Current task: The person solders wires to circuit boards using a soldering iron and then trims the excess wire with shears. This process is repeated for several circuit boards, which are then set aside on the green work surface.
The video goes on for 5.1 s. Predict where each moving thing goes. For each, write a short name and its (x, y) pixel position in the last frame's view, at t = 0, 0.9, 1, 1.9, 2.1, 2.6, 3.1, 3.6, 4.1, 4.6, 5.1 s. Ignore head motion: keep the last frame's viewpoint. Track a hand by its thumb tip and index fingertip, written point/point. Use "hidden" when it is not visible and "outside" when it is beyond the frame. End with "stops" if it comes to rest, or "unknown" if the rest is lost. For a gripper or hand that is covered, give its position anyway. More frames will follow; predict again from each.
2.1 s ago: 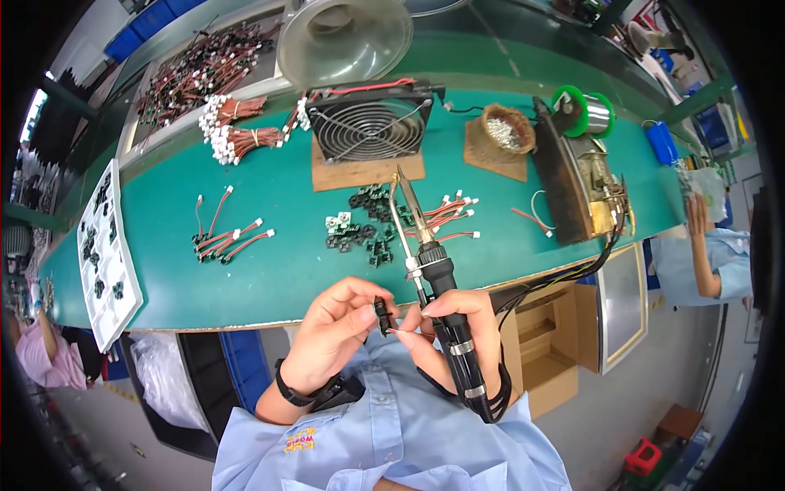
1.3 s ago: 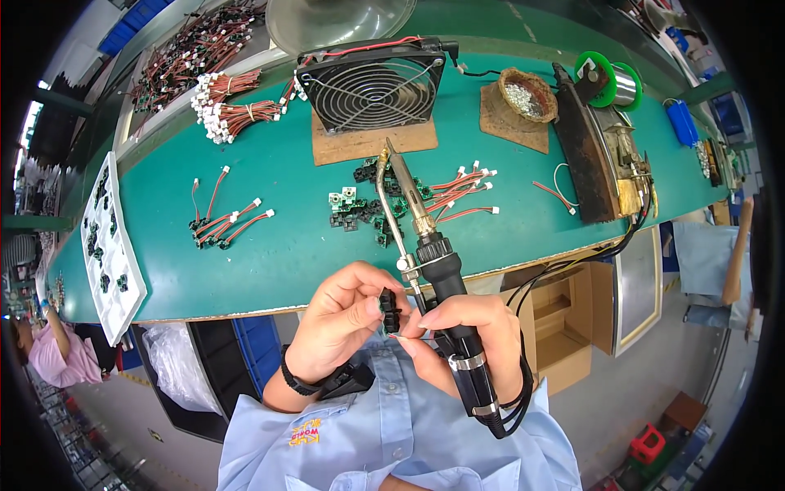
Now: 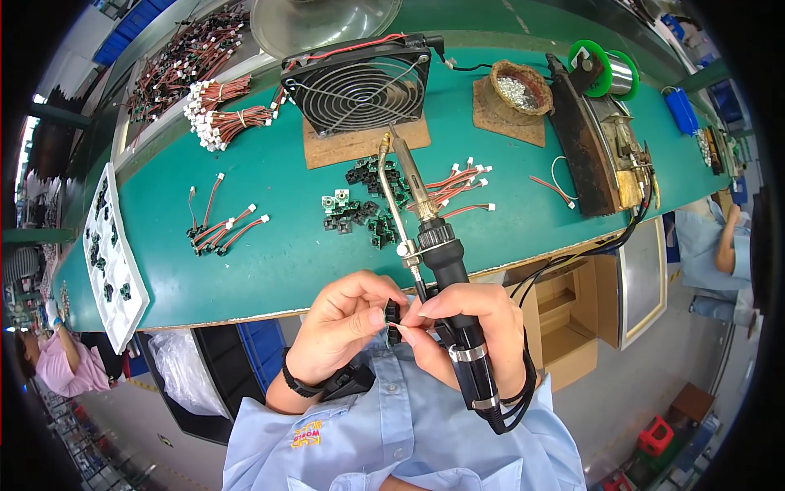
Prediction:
soldering iron with solder feeder: (448, 270) (449, 268) (449, 268) (452, 268) (452, 270) (451, 269) (500, 245) (468, 342) stops
small green circuit board: (392, 322) (397, 323) (398, 322) (403, 324) (402, 323) (402, 326) (399, 304) (377, 267) stops
red and black wire with white connector: (402, 325) (410, 324) (410, 324) (414, 329) (413, 328) (420, 325) (444, 281) (417, 231) stops
left hand: (377, 316)/(398, 300) (381, 318)/(400, 302) (381, 319)/(400, 302) (385, 321)/(402, 306) (386, 319)/(403, 305) (390, 323)/(398, 306) (400, 309)/(388, 292) (371, 267)/(362, 266) stops
right hand: (401, 329)/(435, 303) (411, 324)/(437, 295) (411, 326)/(437, 297) (411, 330)/(441, 302) (410, 332)/(442, 305) (420, 327)/(436, 297) (448, 297)/(480, 267) (456, 371)/(472, 344) (456, 367)/(466, 341) (456, 365)/(466, 339) (451, 368)/(460, 345)

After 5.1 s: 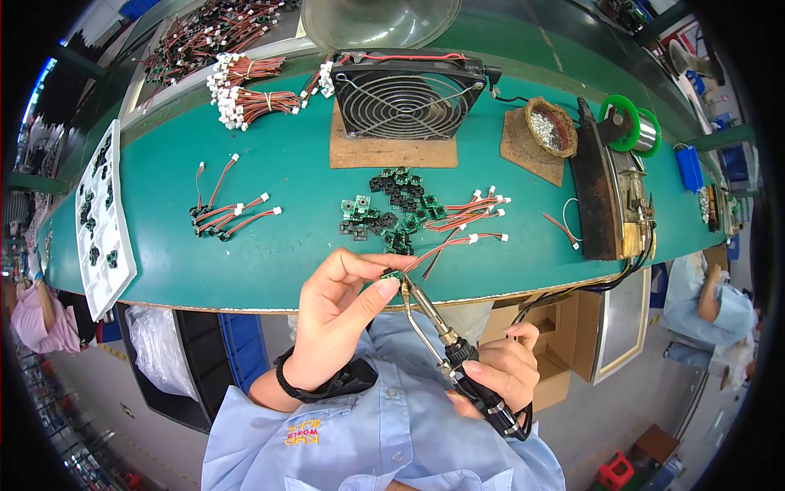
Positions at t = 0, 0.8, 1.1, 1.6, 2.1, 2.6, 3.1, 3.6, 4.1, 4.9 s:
soldering iron with solder feeder: (464, 361) (489, 361) (549, 247) (494, 239) (535, 256) (506, 290) (479, 306) (501, 258) (474, 288) (473, 284)
small green circuit board: (394, 280) (395, 282) (379, 286) (339, 272) (406, 304) (393, 322) (384, 321) (376, 319) (389, 315) (409, 307)
red and black wire with white connector: (435, 249) (436, 249) (433, 258) (370, 231) (431, 297) (423, 303) (415, 309) (406, 315) (419, 308) (440, 298)
red and black wire with white connector: (482, 234) (482, 234) (482, 234) (470, 244) (483, 261) (462, 327) (455, 330) (447, 328) (439, 327) (450, 334)
red and black wire with white connector: (435, 257) (435, 257) (435, 257) (435, 257) (476, 288) (464, 306) (502, 269) (484, 250) stops
left hand: (391, 284)/(378, 281) (385, 283)/(375, 280) (356, 278)/(354, 277) (328, 273)/(318, 267) (404, 299)/(415, 286) (413, 324)/(431, 311) (410, 335)/(419, 328) (376, 319)/(378, 304) (410, 328)/(414, 320) (396, 305)/(416, 277)
right hand: (446, 385)/(462, 366) (469, 382)/(498, 353) (529, 240)/(555, 214) (493, 265)/(487, 251) (482, 277)/(516, 270) (468, 323)/(490, 312) (461, 345)/(462, 330) (460, 274)/(482, 268) (429, 323)/(464, 313) (425, 332)/(463, 314)

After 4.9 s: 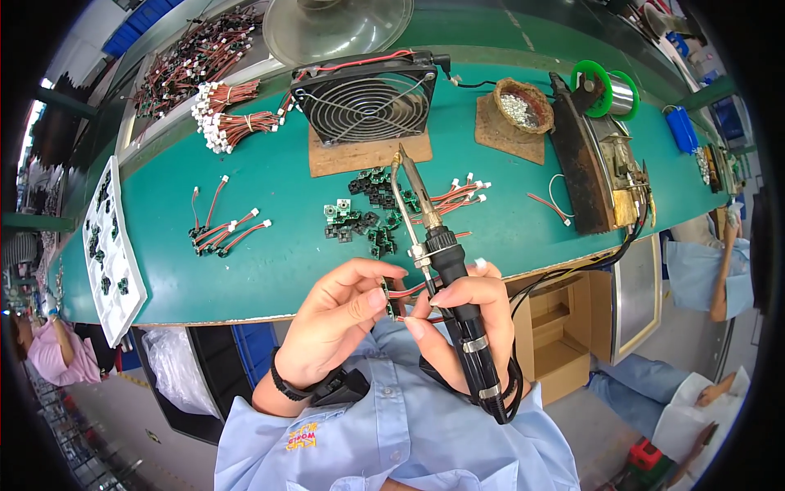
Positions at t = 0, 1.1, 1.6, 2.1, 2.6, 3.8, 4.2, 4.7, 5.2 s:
soldering iron with solder feeder: (450, 270) (441, 273) (439, 274) (437, 271) (436, 269) (445, 264) (488, 252) (456, 341) (454, 337)
small green circuit board: (390, 300) (398, 297) (401, 296) (405, 296) (403, 293) (399, 290) (369, 275) (328, 241) (327, 244)
red and black wire with white connector: (420, 287) (433, 282) (434, 282) (438, 281) (436, 278) (433, 276) (392, 247) (335, 215) (334, 216)
red and black wire with white connector: (423, 319) (422, 324) (424, 324) (426, 322) (425, 320) (431, 311) (420, 283) (387, 234) (386, 234)
left hand: (376, 298)/(394, 270) (367, 298)/(399, 274) (366, 301)/(399, 275) (366, 301)/(398, 276) (367, 302)/(395, 271) (379, 302)/(390, 276) (376, 282)/(375, 277) (354, 258)/(348, 259) unknown
right hand: (410, 323)/(440, 300) (401, 328)/(423, 305) (402, 328)/(422, 306) (402, 327)/(423, 303) (403, 327)/(429, 300) (409, 322)/(435, 295) (431, 307)/(466, 273) (442, 373)/(455, 344) (442, 369)/(451, 342)

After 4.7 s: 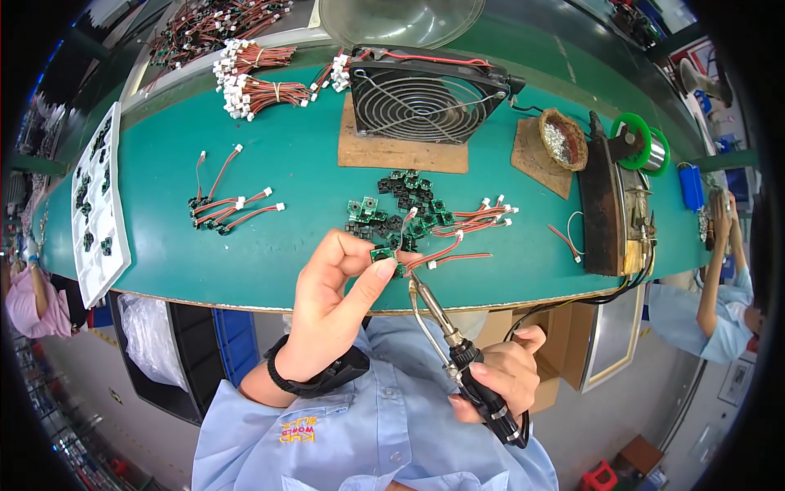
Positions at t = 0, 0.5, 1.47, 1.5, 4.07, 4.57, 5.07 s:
soldering iron with solder feeder: (467, 362) (464, 358) (464, 364) (464, 364) (507, 267) (496, 310) (489, 304)
small green circuit board: (389, 259) (389, 261) (390, 264) (391, 265) (226, 210) stops
red and black wire with white connector: (402, 231) (403, 231) (404, 231) (404, 231) (240, 174) stops
red and black wire with white connector: (438, 254) (440, 255) (444, 255) (444, 256) (262, 185) stops
red and black wire with white connector: (461, 257) (461, 257) (461, 257) (461, 257) (474, 248) (441, 316) (441, 325)
right hand: (445, 390)/(469, 367) (446, 386)/(464, 364) (443, 397)/(468, 369) (442, 396)/(466, 370) (487, 286)/(495, 276) (458, 328)/(478, 333) (445, 330)/(474, 328)

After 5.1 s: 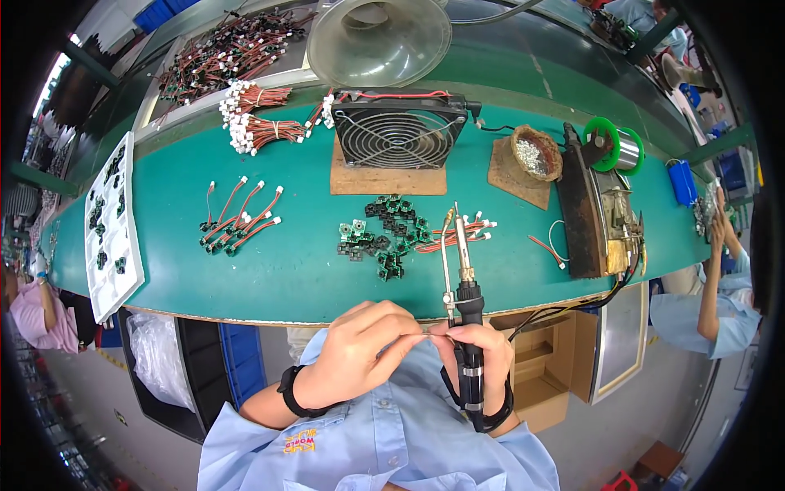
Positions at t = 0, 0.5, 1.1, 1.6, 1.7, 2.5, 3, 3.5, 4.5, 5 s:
soldering iron with solder feeder: (470, 309) (484, 286) (476, 281) (457, 289) (451, 293) (445, 297) (443, 295) (505, 281) (447, 365) (449, 365)
red and black wire with white connector: (428, 333) (447, 310) (438, 304) (413, 334) (408, 340) (418, 342) (427, 345) (440, 299) (397, 255) (399, 260)
small green circuit board: (386, 269) (386, 272) (360, 288) (391, 332) (390, 336) (391, 340) (394, 346) (393, 320) (372, 284) (374, 287)
left hand: (415, 340)/(416, 331) (384, 285)/(387, 261) (360, 296)/(354, 280) (380, 327)/(394, 313) (376, 328)/(395, 313) (375, 335)/(397, 319) (376, 342)/(387, 326) (390, 325)/(382, 308) (376, 292)/(360, 281) (375, 295)/(366, 284)
right hand: (432, 337)/(455, 331) (446, 317)/(476, 297) (436, 313)/(469, 290) (412, 341)/(450, 310) (402, 346)/(441, 318) (400, 348)/(437, 322) (406, 349)/(438, 314) (442, 325)/(487, 291) (431, 391)/(447, 364) (432, 392)/(449, 365)

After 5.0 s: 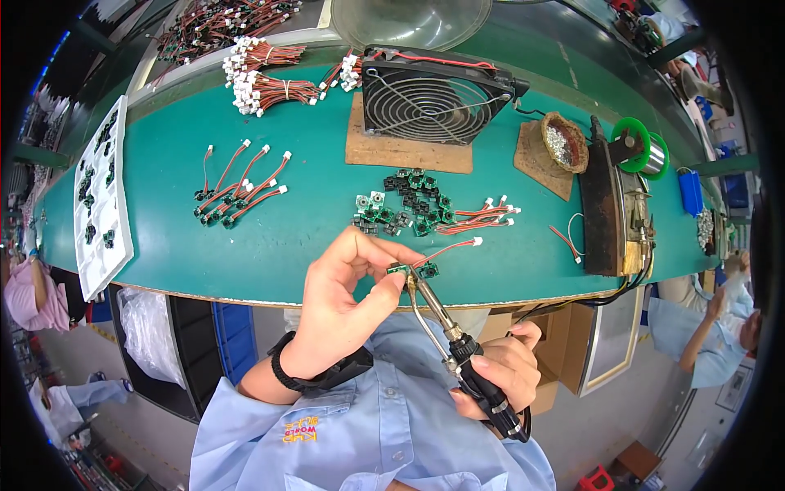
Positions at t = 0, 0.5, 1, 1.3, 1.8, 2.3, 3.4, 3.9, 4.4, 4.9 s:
soldering iron with solder feeder: (467, 358) (463, 363) (471, 365) (527, 329) (491, 237) (508, 267) (483, 307) (506, 282) (509, 280) (495, 291)
red and black wire with white connector: (444, 249) (443, 245) (439, 244) (441, 252) (334, 234) (348, 233) hidden (440, 282) (449, 297) (456, 306)
small green circuit board: (400, 274) (397, 271) (395, 272) (393, 274) (297, 275) (316, 271) hidden (410, 310) stops
red and black wire with white connector: hidden hidden hidden (470, 228) (459, 230) (474, 260) (455, 321) (477, 323) (477, 328) (468, 342)
left hand: (395, 280)/(387, 268) (398, 277)/(383, 265) (393, 274)/(378, 262) (385, 268)/(375, 263) (286, 269)/(274, 267) (309, 275)/(300, 264) (411, 324)/(427, 310) (402, 323)/(417, 302) (404, 307)/(414, 279) (398, 307)/(421, 281)
right hand: (446, 385)/(470, 360) (441, 388)/(467, 365) (447, 393)/(473, 368) (492, 351)/(538, 325) (478, 245)/(490, 224) (479, 280)/(493, 267) (452, 328)/(464, 314) (445, 320)/(495, 300) (438, 322)/(495, 304) (427, 330)/(481, 323)

